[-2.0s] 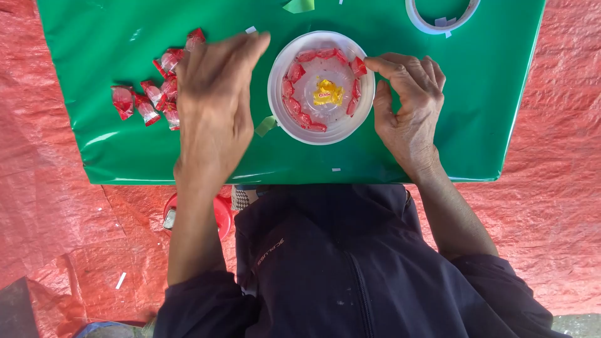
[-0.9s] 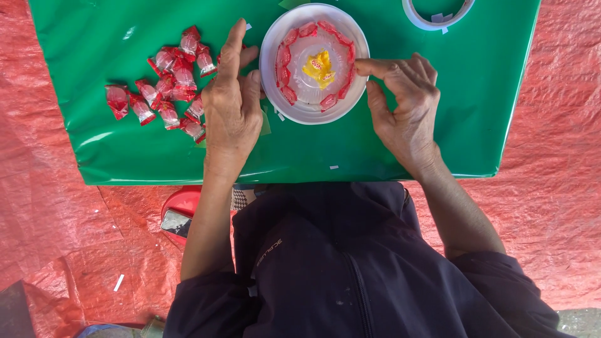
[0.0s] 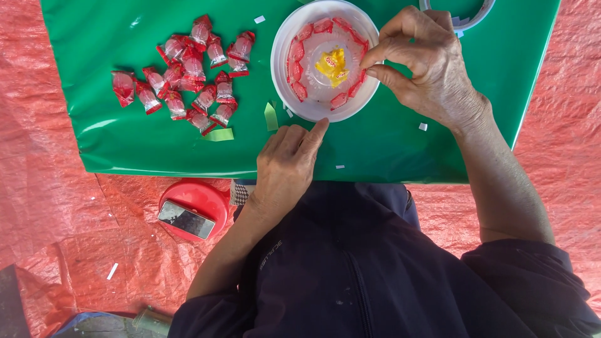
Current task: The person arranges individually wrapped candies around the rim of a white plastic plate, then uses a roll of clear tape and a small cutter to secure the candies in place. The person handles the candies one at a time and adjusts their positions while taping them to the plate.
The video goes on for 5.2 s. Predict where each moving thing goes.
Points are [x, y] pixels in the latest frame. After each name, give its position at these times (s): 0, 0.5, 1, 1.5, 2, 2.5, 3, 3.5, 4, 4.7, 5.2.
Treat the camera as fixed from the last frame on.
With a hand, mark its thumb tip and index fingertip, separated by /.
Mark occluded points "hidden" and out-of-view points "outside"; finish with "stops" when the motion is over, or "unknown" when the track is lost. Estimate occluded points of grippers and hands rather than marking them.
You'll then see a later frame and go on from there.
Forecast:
red wrapped candy: [224, 113] [224, 113] [224, 113] [224, 113] [224, 113] [224, 113] [224, 113] [224, 113] [207, 107] [327, 169] [349, 184]
left hand: [315, 135]/[325, 117] [316, 135]/[324, 117] [312, 136]/[317, 120] [315, 64]/[280, 42] [315, 56]/[289, 41] [304, 48]/[291, 36] [159, 47]/[165, 38] [240, 118]/[211, 105] [201, 109]/[205, 117] [325, 187]/[329, 164] [350, 191]/[351, 177]
right hand: [359, 74]/[363, 55] [357, 68]/[367, 56] [368, 56]/[374, 51] [391, 69]/[393, 65] [393, 73]/[394, 70] [398, 78]/[397, 74] [415, 84]/[415, 79] [428, 100]/[431, 94] [436, 116]/[436, 110] [355, 177]/[357, 163] [360, 190]/[363, 179]

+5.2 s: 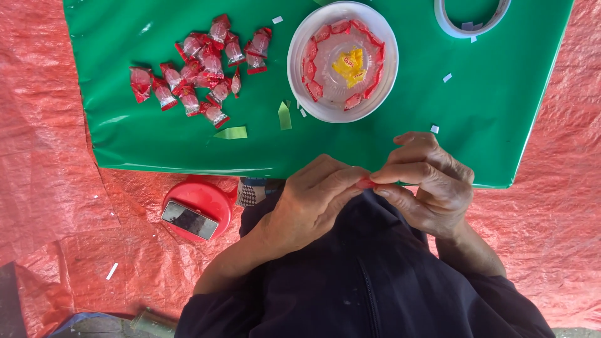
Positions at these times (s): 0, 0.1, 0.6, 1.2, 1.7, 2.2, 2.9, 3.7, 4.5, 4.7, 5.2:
red wrapped candy: [365, 182] [367, 183] [376, 165] [372, 172] [366, 176] [362, 201] [364, 116] [345, 111] [342, 108] stops
left hand: [366, 189]/[369, 174] [367, 186]/[366, 176] [351, 165]/[362, 162] [371, 177]/[363, 161] [369, 184]/[365, 169] [354, 197]/[359, 174] [307, 111]/[320, 117] [349, 113]/[338, 108] [336, 101]/[332, 100] stops
right hand: [376, 188]/[379, 177] [380, 191]/[379, 178] [388, 178]/[391, 168] [406, 177]/[401, 155] [374, 176]/[380, 175] [367, 204]/[370, 197] [369, 113]/[379, 112] [345, 110]/[354, 105] [375, 111]/[378, 108] [377, 109]/[379, 108] [384, 110]/[386, 109]

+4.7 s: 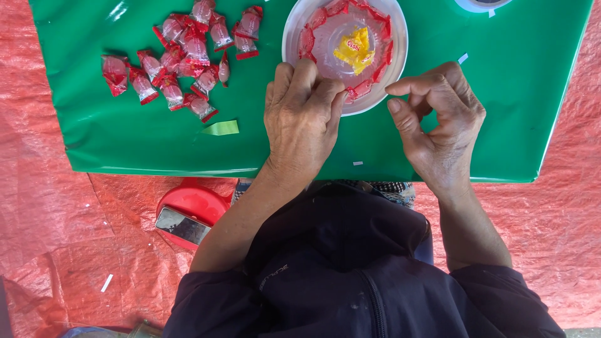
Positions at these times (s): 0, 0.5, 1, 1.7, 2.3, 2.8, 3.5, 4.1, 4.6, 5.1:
red wrapped candy: [201, 107] [201, 107] [201, 107] [201, 107] [199, 106] [192, 102] [285, 155] [318, 164] [332, 178] [349, 175]
left hand: [342, 90]/[336, 89] [343, 90]/[338, 83] [338, 85]/[336, 86] [193, 116]/[194, 113] [225, 107]/[188, 90] [157, 111]/[152, 96] [265, 173]/[259, 157] [208, 91]/[184, 69] [318, 177]/[316, 173] [334, 176]/[333, 179]
right hand: [388, 93]/[390, 92] [396, 95]/[398, 94] [399, 97]/[401, 96] [440, 101]/[441, 100] [444, 103]/[445, 103] [450, 101]/[449, 104] [289, 182]/[287, 148] [314, 182]/[324, 148] [322, 189]/[327, 172] [353, 177]/[361, 160]

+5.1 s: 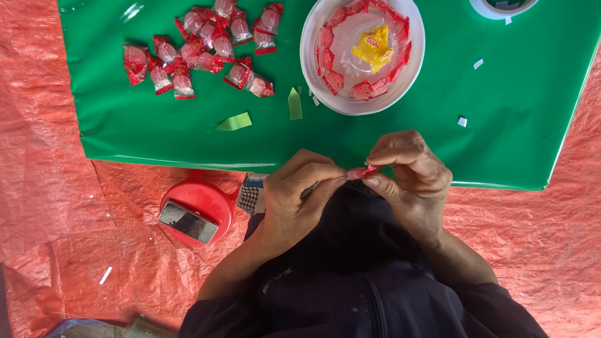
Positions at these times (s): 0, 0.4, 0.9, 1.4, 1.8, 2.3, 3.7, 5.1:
red wrapped candy: [361, 173] [360, 178] [360, 171] [364, 172] [387, 164] [398, 180] [383, 176] [363, 177]
left hand: [346, 172]/[346, 175] [349, 175]/[351, 177] [345, 170]/[354, 179] [369, 188]/[380, 195] [391, 199]/[396, 202] [406, 166]/[397, 166] [384, 174]/[385, 167] [356, 168]/[370, 160]
right hand: [364, 175]/[373, 158] [369, 179]/[376, 168] [401, 177]/[405, 137] [376, 171]/[384, 161] [395, 164]/[399, 149] [423, 179]/[425, 149] [386, 167]/[369, 180] [366, 176]/[371, 169]

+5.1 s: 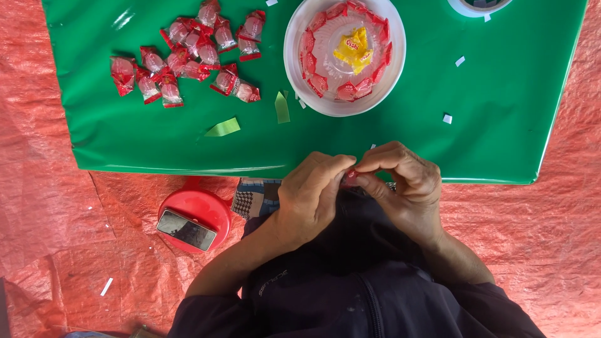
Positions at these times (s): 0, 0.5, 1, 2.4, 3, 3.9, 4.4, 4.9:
red wrapped candy: [350, 177] [381, 142] [359, 111] [342, 108] [346, 109] [349, 105] [349, 104] [347, 100]
left hand: [343, 168]/[355, 159] [299, 93]/[313, 92] [317, 114]/[326, 126] [314, 122]/[333, 120] [317, 126]/[338, 119] [353, 106]/[341, 95] [345, 100]/[337, 99] [345, 95]/[337, 83]
right hand: [354, 176]/[358, 168] [386, 136]/[396, 127] [366, 99]/[370, 103] [339, 100]/[345, 91] [408, 79]/[412, 78] [358, 102]/[358, 93] [362, 97]/[359, 86] [362, 96]/[357, 85]

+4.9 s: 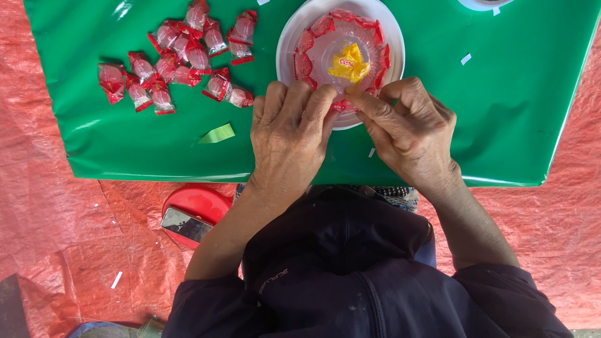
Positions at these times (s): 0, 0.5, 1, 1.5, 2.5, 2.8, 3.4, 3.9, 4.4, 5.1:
white plastic plate with candy-decorated center: [340, 62] [340, 62] [340, 62] [340, 62] [340, 62] [337, 64] [345, 62] [354, 75] stops
red wrapped candy: [377, 34] [377, 34] [377, 34] [377, 34] [377, 34] [377, 34] [377, 34] [377, 34] [401, 38] hidden
roll of white tape: [486, 2] [486, 2] [486, 2] [486, 2] [451, 216] [508, 183] [519, 180] [493, 91] [473, 64] [475, 63]
left hand: [340, 101]/[330, 89] [332, 105]/[325, 91] [271, 107]/[264, 98] [287, 116]/[283, 109] [322, 136]/[330, 108] [271, 101]/[287, 95] [287, 107]/[310, 118] [349, 116]/[342, 100] [424, 16]/[368, 36] [409, 29]/[372, 40]
right hand: [358, 101]/[353, 90] [394, 91]/[404, 72] [405, 91]/[412, 78] [491, 28]/outside [497, 246]/[486, 233] [554, 215]/[547, 205] [558, 214]/[558, 202] [488, 132]/[489, 122] [453, 104]/[461, 98] [448, 109]/[458, 94]

